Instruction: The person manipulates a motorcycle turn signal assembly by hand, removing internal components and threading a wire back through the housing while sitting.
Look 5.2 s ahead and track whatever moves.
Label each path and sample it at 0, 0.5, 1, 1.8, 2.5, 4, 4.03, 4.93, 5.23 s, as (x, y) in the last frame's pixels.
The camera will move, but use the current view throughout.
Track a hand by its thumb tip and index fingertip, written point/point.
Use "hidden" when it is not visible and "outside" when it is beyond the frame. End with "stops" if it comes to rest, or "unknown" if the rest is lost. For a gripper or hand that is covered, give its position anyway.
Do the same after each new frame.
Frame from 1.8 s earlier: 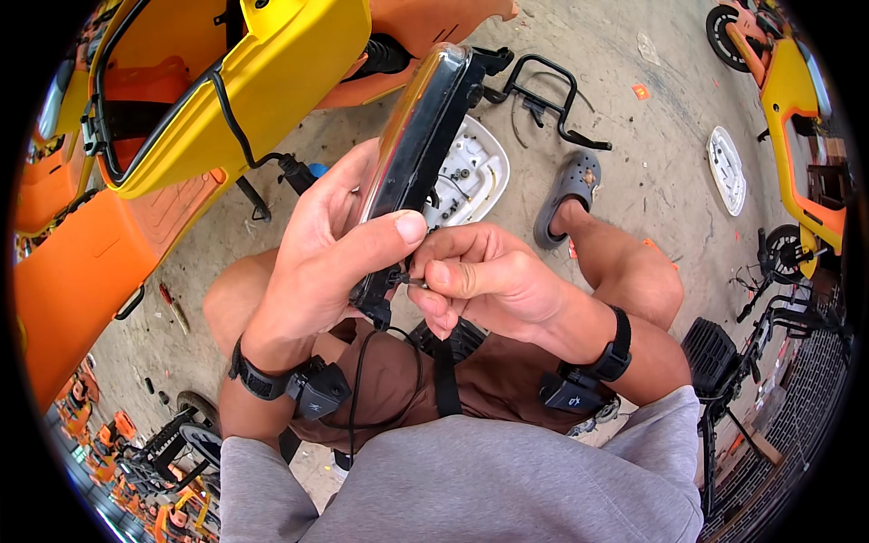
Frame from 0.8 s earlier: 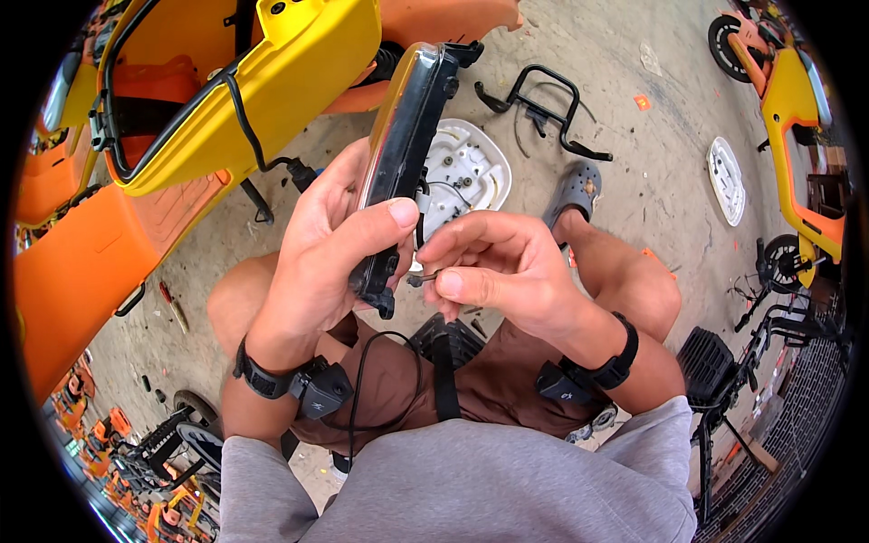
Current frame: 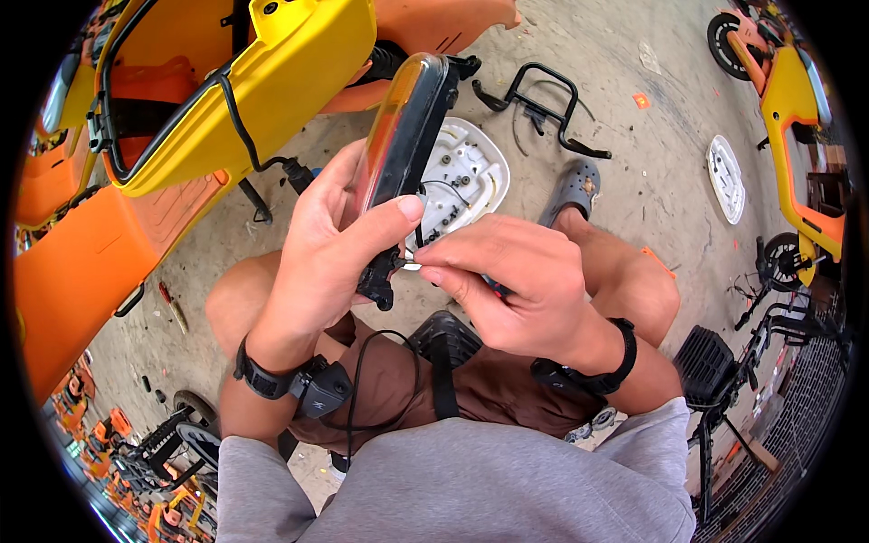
left hand: (415, 202)/(410, 145) (423, 207)/(408, 142) (436, 222)/(416, 140) (423, 189)/(420, 137) (425, 188)/(430, 150) (406, 179)/(409, 139) (407, 180)/(411, 140) (426, 197)/(416, 131) (415, 184)/(416, 130)
right hand: (437, 269)/(429, 255) (430, 262)/(413, 267) (433, 252)/(413, 274) (439, 262)/(416, 258) (447, 280)/(443, 273) (435, 269)/(429, 254) (435, 269)/(427, 256) (442, 254)/(417, 287) (450, 253)/(415, 285)

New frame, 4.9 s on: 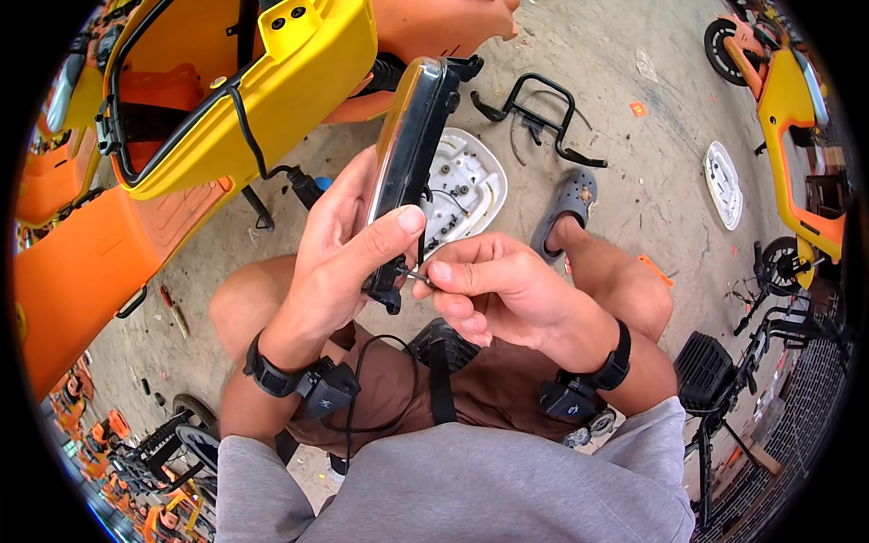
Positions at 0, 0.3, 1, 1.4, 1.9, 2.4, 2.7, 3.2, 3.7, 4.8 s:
small metal tool bit with dark tip: (420, 277) (420, 274) (422, 269) (428, 260) (443, 270) (424, 253) (429, 260) stops
left hand: (423, 205)/(415, 142) (413, 193)/(415, 141) (408, 198)/(421, 148) (410, 194)/(424, 152) (401, 190)/(422, 164) (403, 189)/(420, 158) (410, 188)/(422, 157) (417, 192)/(425, 158) (421, 191)/(428, 157) (416, 187)/(419, 168)
right hand: (438, 259)/(415, 290) (446, 258)/(413, 289) (450, 260)/(422, 275) (458, 260)/(433, 263) (445, 286)/(434, 264) (446, 265)/(431, 237) (434, 284)/(427, 250) (432, 274)/(434, 252) (426, 271)/(428, 242) (445, 282)/(442, 238)

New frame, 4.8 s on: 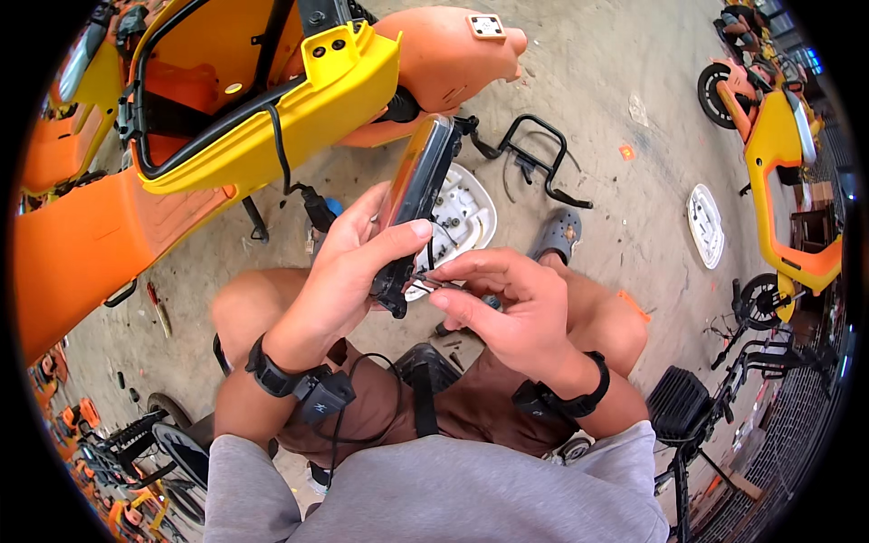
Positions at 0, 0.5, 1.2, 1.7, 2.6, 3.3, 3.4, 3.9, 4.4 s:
black turn signal assembly with amber lens: (414, 204) (405, 199) (406, 200) (406, 201) (401, 200) (409, 213) (412, 213) (377, 203) (376, 203)
small metal tool bit with dark tip: (434, 282) (430, 269) (424, 274) (422, 272) (444, 261) (481, 237) (477, 238) (465, 249) (461, 260)
left hand: (429, 219)/(429, 202) (417, 212)/(418, 196) (416, 213)/(421, 191) (415, 212)/(419, 182) (394, 213)/(422, 193) (461, 260)/(438, 202) (464, 263)/(442, 205) (448, 259)/(409, 195) (438, 271)/(415, 202)
right hand: (444, 303)/(444, 265) (461, 265)/(439, 249) (453, 269)/(431, 253) (444, 278)/(434, 265) (461, 273)/(440, 247) (490, 246)/(476, 226) (487, 247)/(471, 228) (480, 261)/(461, 239) (466, 273)/(454, 244)

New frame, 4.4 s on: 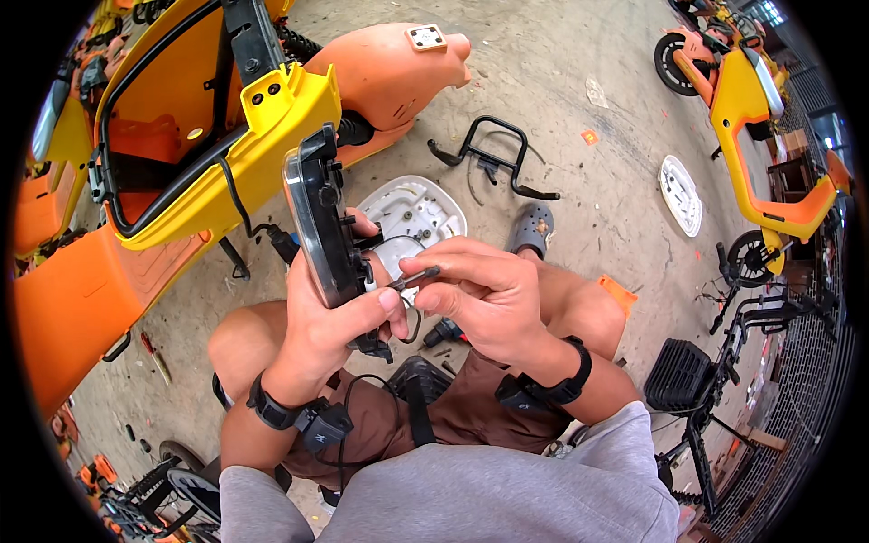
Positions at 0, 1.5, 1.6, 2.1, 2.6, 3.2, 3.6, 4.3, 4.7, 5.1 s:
black turn signal assembly with amber lens: (329, 238) (343, 234) (339, 234) (345, 229) (350, 253) (346, 242) (345, 234) (307, 224) (295, 232) (299, 230)
small metal tool bit with dark tip: (415, 278) (417, 271) (416, 271) (451, 242) (400, 305) (385, 304) (383, 305) (369, 282) (372, 281) (379, 283)
left hand: (393, 293)/(367, 229) (408, 287)/(368, 226) (407, 285)/(367, 225) (374, 244)/(375, 219) (334, 205)/(382, 228) (343, 208)/(365, 220) (368, 218)/(360, 226) (336, 207)/(324, 219) (315, 215)/(306, 210) (302, 208)/(311, 203)
right hand: (422, 290)/(407, 264) (435, 269)/(423, 254) (435, 269)/(422, 251) (459, 238)/(448, 221) (411, 318)/(399, 284) (407, 315)/(408, 298) (420, 316)/(409, 294) (389, 292)/(389, 280) (389, 279)/(377, 285) (400, 272)/(381, 282)

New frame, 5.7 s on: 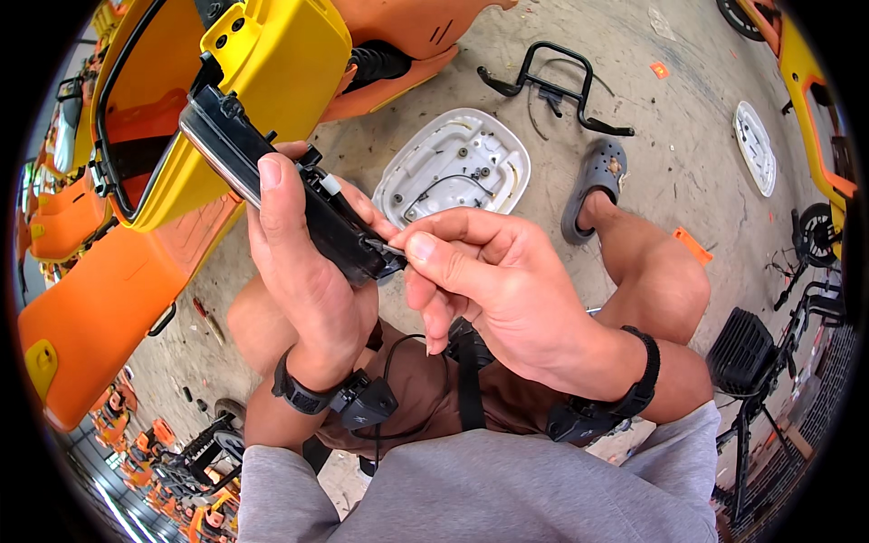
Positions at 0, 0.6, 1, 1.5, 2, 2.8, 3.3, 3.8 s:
black turn signal assembly with amber lens: (282, 187) (287, 182) (296, 183) (308, 184) (295, 181) (312, 185) (318, 185) (321, 187)
small metal tool bit with dark tip: (392, 250) (396, 248) (447, 204) (396, 260) (389, 260) (389, 251) (390, 257) (402, 255)
left hand: (256, 161)/(310, 147) (269, 152)/(319, 142) (280, 149)/(329, 149) (288, 146)/(342, 151) (299, 153)/(329, 152) (290, 153)/(335, 161) (292, 149)/(351, 160) (293, 149)/(358, 162)
right hand: (421, 238)/(394, 245) (430, 227)/(399, 236) (480, 188)/(436, 202) (429, 280)/(426, 255) (442, 290)/(430, 256) (406, 249)/(402, 250) (418, 242)/(404, 262) (421, 269)/(418, 246)

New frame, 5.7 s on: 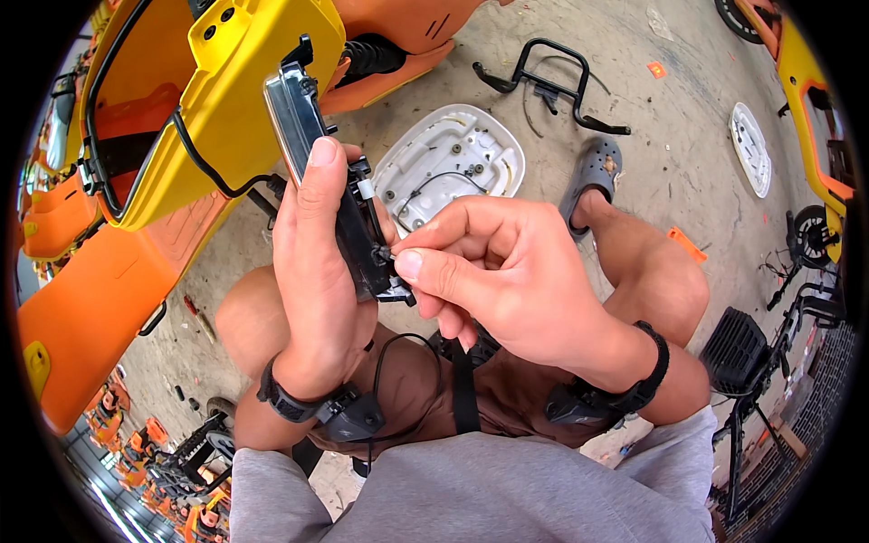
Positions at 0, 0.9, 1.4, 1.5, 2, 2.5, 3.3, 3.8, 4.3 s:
black turn signal assembly with amber lens: (330, 187) (339, 177) (339, 173) (340, 176) (356, 186) (371, 208) (359, 184) (322, 181) (333, 181)
small metal tool bit with dark tip: (390, 255) (396, 276) (403, 286) (397, 284) (391, 275) (385, 278) (400, 290) (407, 261) (380, 267)
left hand: (321, 144)/(360, 161) (348, 150)/(371, 164) (339, 150)/(369, 154) (335, 148)/(372, 158) (349, 144)/(389, 173) (362, 151)/(408, 188) (346, 137)/(395, 164) (289, 125)/(364, 152) (312, 136)/(372, 164)
right hand: (411, 258)/(410, 271) (416, 269)/(411, 279) (418, 263)/(414, 288) (413, 273)/(410, 289) (422, 294)/(421, 275) (441, 313)/(419, 279) (428, 285)/(409, 295) (427, 279)/(409, 253) (404, 285)/(404, 266)

